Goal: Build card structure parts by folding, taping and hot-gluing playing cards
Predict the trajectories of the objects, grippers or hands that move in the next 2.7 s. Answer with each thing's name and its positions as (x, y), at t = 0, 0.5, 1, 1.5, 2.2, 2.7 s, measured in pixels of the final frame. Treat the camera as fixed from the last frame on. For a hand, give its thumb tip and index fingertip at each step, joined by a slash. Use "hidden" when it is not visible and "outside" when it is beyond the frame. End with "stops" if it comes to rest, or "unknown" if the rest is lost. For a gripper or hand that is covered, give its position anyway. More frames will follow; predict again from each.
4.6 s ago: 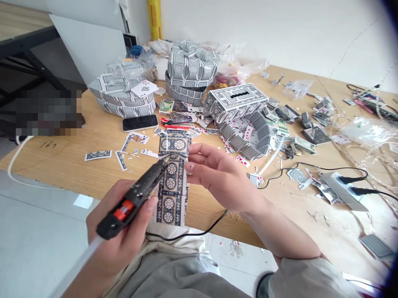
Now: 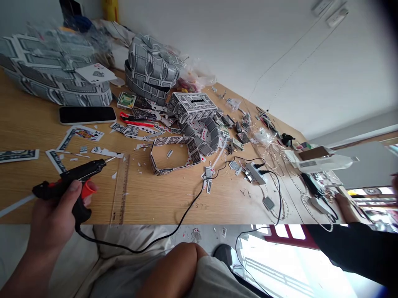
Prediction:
black hot glue gun: (72, 181) (73, 181) (119, 200) (232, 182) (217, 181) (218, 183)

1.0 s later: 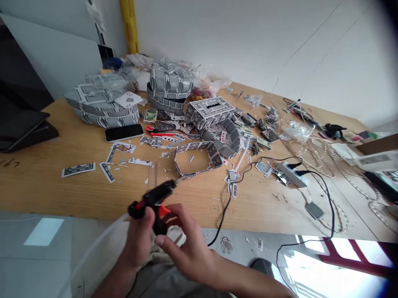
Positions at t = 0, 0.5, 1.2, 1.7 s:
black hot glue gun: (154, 201) (261, 185) (243, 185) (245, 187)
right hand: (153, 244)/(159, 220) (257, 204)/(244, 201) (251, 197)/(245, 196) (257, 198)/(252, 194)

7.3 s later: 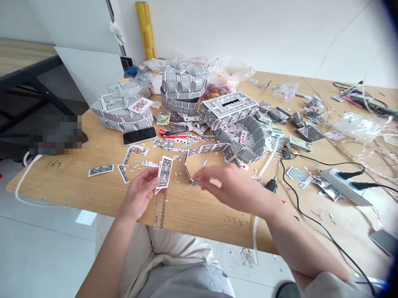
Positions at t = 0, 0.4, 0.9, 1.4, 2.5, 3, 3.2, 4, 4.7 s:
small bunch of playing cards: (164, 174) (164, 180) (166, 180) (165, 179) (182, 197) (178, 194) (176, 196) (174, 199) (178, 196)
left hand: (161, 178)/(162, 172) (162, 183)/(164, 179) (161, 185)/(164, 179) (159, 182)/(162, 177) (176, 209)/(177, 189) (178, 200)/(176, 186) (178, 198)/(175, 187) (169, 188)/(170, 185) (168, 189)/(172, 189)
right hand: (201, 181)/(193, 183) (183, 230)/(180, 229) (187, 221)/(181, 223) (189, 221)/(183, 226) (189, 195)/(190, 213) (187, 195)/(185, 209) (179, 208)/(186, 214) (174, 204)/(184, 211) (177, 202)/(181, 207)

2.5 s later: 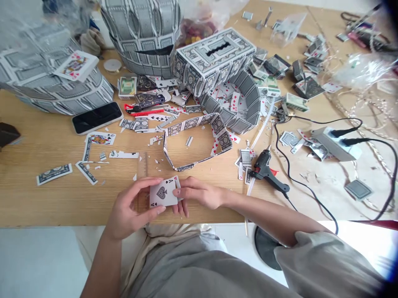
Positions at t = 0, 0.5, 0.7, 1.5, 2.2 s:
small bunch of playing cards: (165, 192) (159, 190) (156, 193) (156, 195) (160, 191)
left hand: (160, 205)/(158, 182) (159, 197)/(156, 178) (160, 195)/(155, 180) (146, 185)/(149, 178) (142, 191)/(152, 183)
right hand: (171, 192)/(176, 209) (168, 192)/(171, 203) (159, 212)/(172, 208) (155, 202)/(171, 204) (161, 197)/(167, 199)

